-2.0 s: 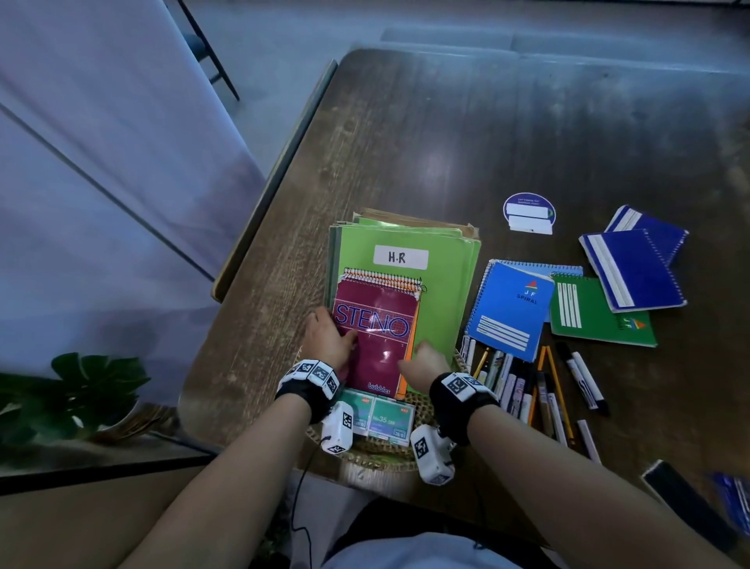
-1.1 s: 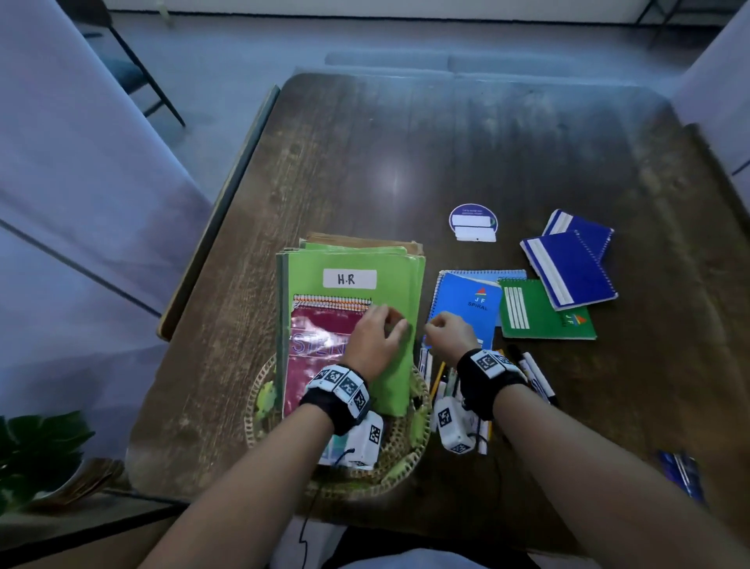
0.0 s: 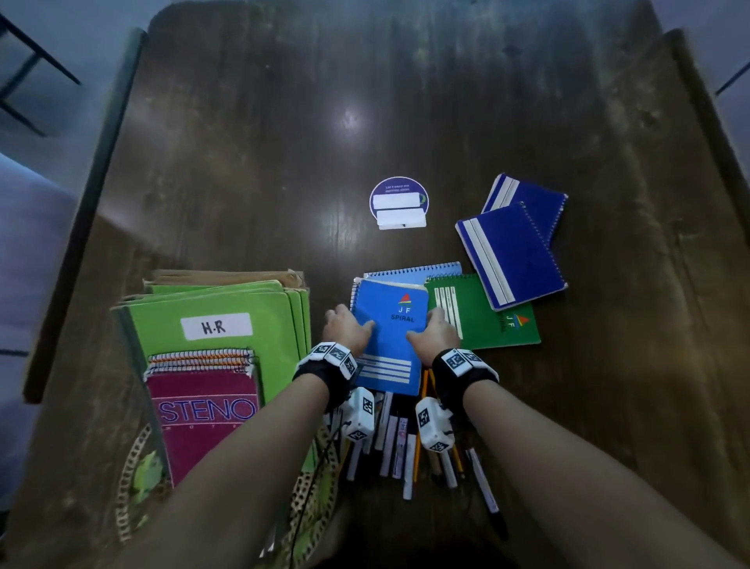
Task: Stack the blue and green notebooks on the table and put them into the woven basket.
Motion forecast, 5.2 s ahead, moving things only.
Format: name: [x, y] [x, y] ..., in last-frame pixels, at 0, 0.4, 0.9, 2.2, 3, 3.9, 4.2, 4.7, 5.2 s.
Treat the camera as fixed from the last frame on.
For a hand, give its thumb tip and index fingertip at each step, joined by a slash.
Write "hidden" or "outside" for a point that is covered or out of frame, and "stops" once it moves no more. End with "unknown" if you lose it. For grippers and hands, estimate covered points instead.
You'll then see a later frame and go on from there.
bright blue JF spiral notebook: [389, 334] [399, 332] [356, 344] [220, 430] [196, 416] stops
dark blue notebook with white stripe: [511, 256] [511, 256] [511, 256] [511, 256] [511, 256] [511, 253] [496, 273] [487, 278] [397, 321]
left hand: [372, 321]/[346, 315] [381, 315]/[372, 315] [324, 351]/[321, 323] [151, 446]/[152, 429] [320, 381]/[308, 391] [519, 262]/[526, 239] [509, 265]/[518, 238] [478, 257]/[467, 253] [364, 307]/[363, 287]
right hand: [413, 333]/[426, 324] [426, 329]/[426, 324] [390, 334]/[387, 332] [243, 432]/[246, 423] [343, 362]/[349, 374] [497, 325]/[488, 298] [505, 321]/[503, 308] [514, 292]/[541, 287] [430, 300]/[431, 292]

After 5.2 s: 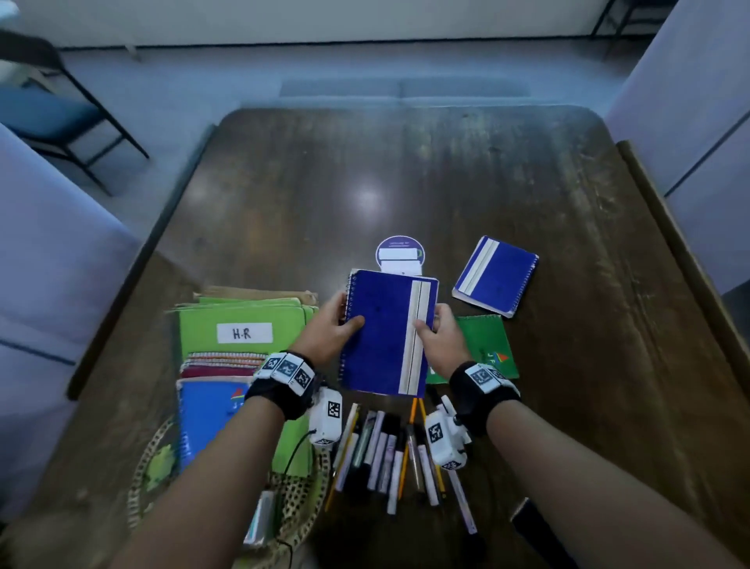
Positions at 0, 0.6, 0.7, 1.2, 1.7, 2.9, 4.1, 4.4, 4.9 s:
dark blue notebook with white stripe: [388, 333] [229, 410] [224, 419] [221, 432] [221, 431] [203, 403] stops
second dark blue notebook with white stripe: [496, 276] [496, 276] [496, 276] [496, 276] [496, 276] [496, 276] [461, 304] [440, 307] [355, 314]
left hand: [362, 319]/[362, 304] [197, 413]/[198, 383] [189, 423]/[188, 398] [185, 435]/[171, 414] [178, 434]/[177, 433] [467, 279]/[460, 283] [474, 277]/[490, 264] [423, 281]/[426, 279] [320, 312]/[320, 293]
right hand: [415, 319]/[415, 312] [264, 399]/[266, 391] [255, 409]/[257, 399] [255, 421]/[262, 415] [253, 424]/[261, 426] [507, 309]/[508, 312] [501, 290]/[486, 272] [471, 298]/[492, 282] [383, 329]/[387, 323]

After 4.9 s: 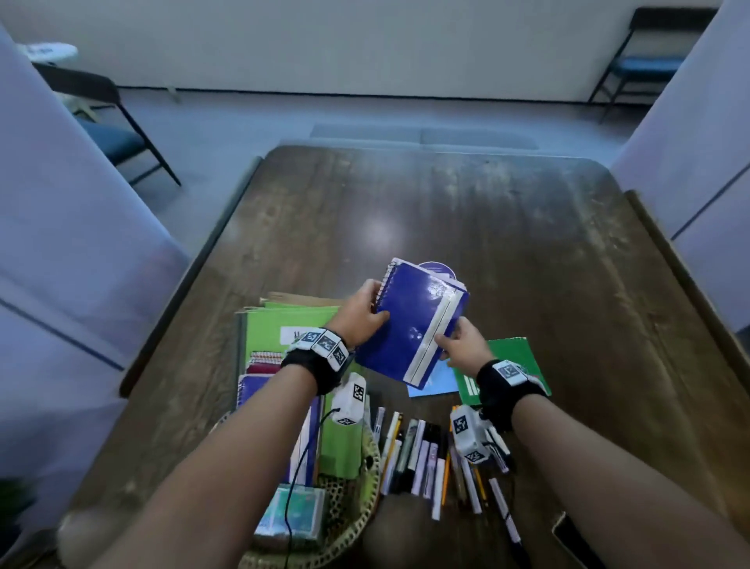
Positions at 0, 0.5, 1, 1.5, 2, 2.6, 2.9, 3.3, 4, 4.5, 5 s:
second dark blue notebook with white stripe: [411, 321] [302, 390] [283, 424] [276, 427] [278, 425] [281, 408] stops
green JF spiral notebook: [507, 364] [507, 364] [507, 364] [507, 364] [507, 364] [507, 364] [505, 368] [502, 366] [489, 352] [437, 319] [322, 355]
left hand: [387, 314]/[387, 298] [272, 382]/[264, 362] [238, 417]/[231, 401] [225, 417]/[231, 418] [229, 418]/[229, 418] [463, 373]/[447, 373] [502, 362]/[489, 350] [497, 353]/[485, 335] [477, 337]/[473, 331] [414, 320]/[415, 304] [295, 367]/[288, 344]
right hand: [437, 335]/[441, 330] [325, 391]/[326, 382] [303, 429]/[311, 421] [304, 423]/[316, 425] [310, 422]/[325, 430] [492, 395]/[495, 397] [528, 393]/[532, 394] [527, 379]/[534, 374] [508, 369]/[517, 366] [471, 327]/[467, 327] [355, 357]/[354, 360]

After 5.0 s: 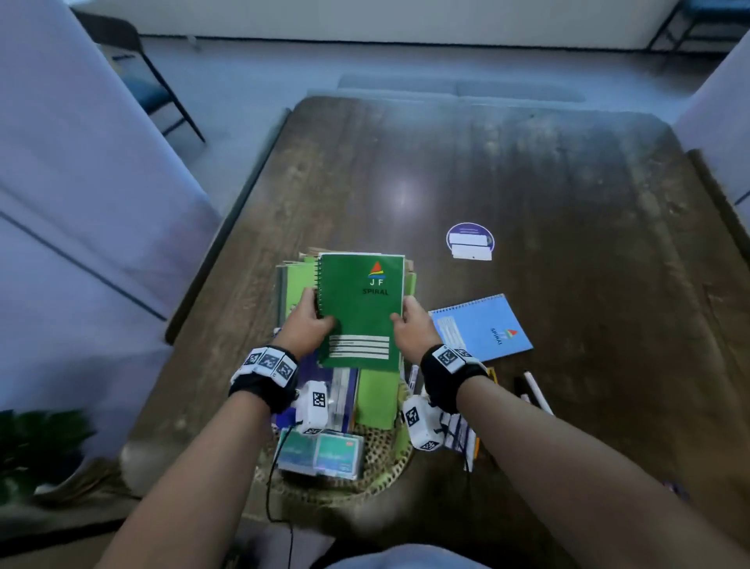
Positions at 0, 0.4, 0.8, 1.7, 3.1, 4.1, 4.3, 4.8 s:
green JF spiral notebook: [361, 311] [313, 351] [321, 366] [315, 376] [298, 371] stops
light blue spiral notebook: [483, 330] [483, 330] [483, 330] [483, 330] [485, 321] [440, 282] [389, 303] [326, 362]
left hand: [337, 321]/[329, 299] [290, 365]/[275, 347] [293, 376]/[271, 356] [290, 389]/[267, 362] [473, 314]/[460, 296] [414, 291]/[411, 272] [361, 314]/[361, 292] [300, 368]/[282, 354]
right hand: [395, 314]/[395, 317] [343, 358]/[335, 347] [351, 370]/[352, 375] [351, 380]/[357, 383] [504, 334]/[514, 329] [462, 308]/[453, 292] [413, 327]/[404, 315] [353, 370]/[345, 370]

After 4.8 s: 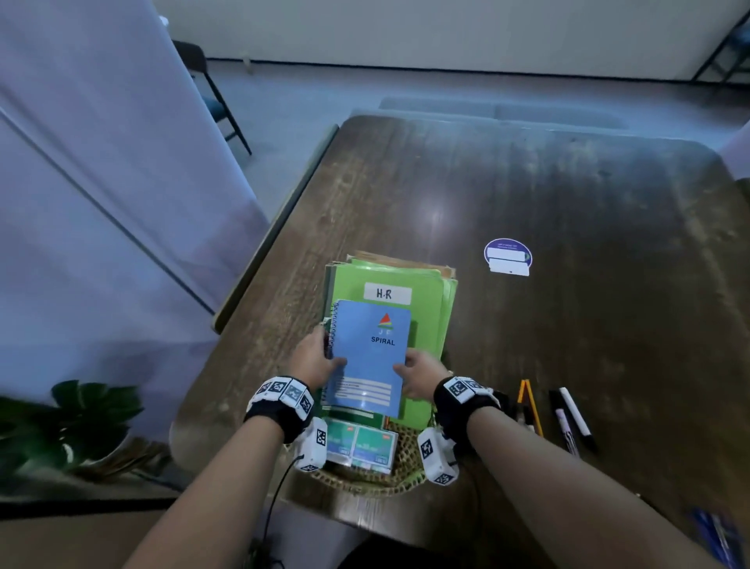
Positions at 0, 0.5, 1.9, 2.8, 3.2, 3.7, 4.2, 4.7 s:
light blue spiral notebook: [368, 357] [362, 368] [356, 380] [364, 376] stops
left hand: [344, 360]/[327, 346] [341, 371]/[314, 346] [339, 377]/[315, 320] [337, 367]/[328, 369] [325, 369]/[324, 377] [327, 378]/[329, 378] [332, 378]/[333, 379] [352, 324]/[322, 315]
right hand: [394, 366]/[385, 366] [398, 363]/[413, 355] [393, 373]/[456, 335] [379, 386]/[387, 377] [386, 376]/[396, 360] [383, 382]/[386, 376] [393, 369]/[397, 346] [395, 352]/[401, 338]

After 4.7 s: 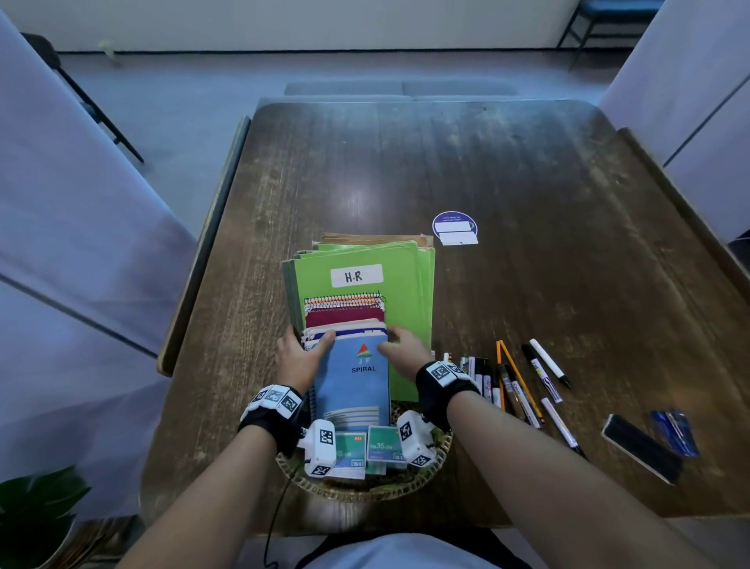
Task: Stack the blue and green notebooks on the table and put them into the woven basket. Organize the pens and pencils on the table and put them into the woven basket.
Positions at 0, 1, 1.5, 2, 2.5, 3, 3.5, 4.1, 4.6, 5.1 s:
white marker with black cap: [548, 361] [548, 361] [548, 361] [548, 361] [548, 361] [548, 361] [556, 355] [523, 346] [451, 365] [414, 385]
left hand: [332, 330]/[293, 327] [325, 315]/[321, 300] [394, 451]/[385, 433] [399, 449]/[381, 438] [418, 364]/[418, 368] [511, 376]/[512, 381] [552, 391]/[549, 396] [530, 355]/[518, 347] [457, 365]/[449, 366] [420, 374]/[410, 397]
right hand: [384, 347]/[384, 331] [421, 334]/[421, 323] [401, 418]/[405, 430] [400, 418]/[403, 430] [446, 374]/[436, 375] [554, 382]/[541, 380] [566, 369]/[569, 367] [526, 361]/[526, 364] [483, 374]/[479, 377] [507, 376]/[501, 380]

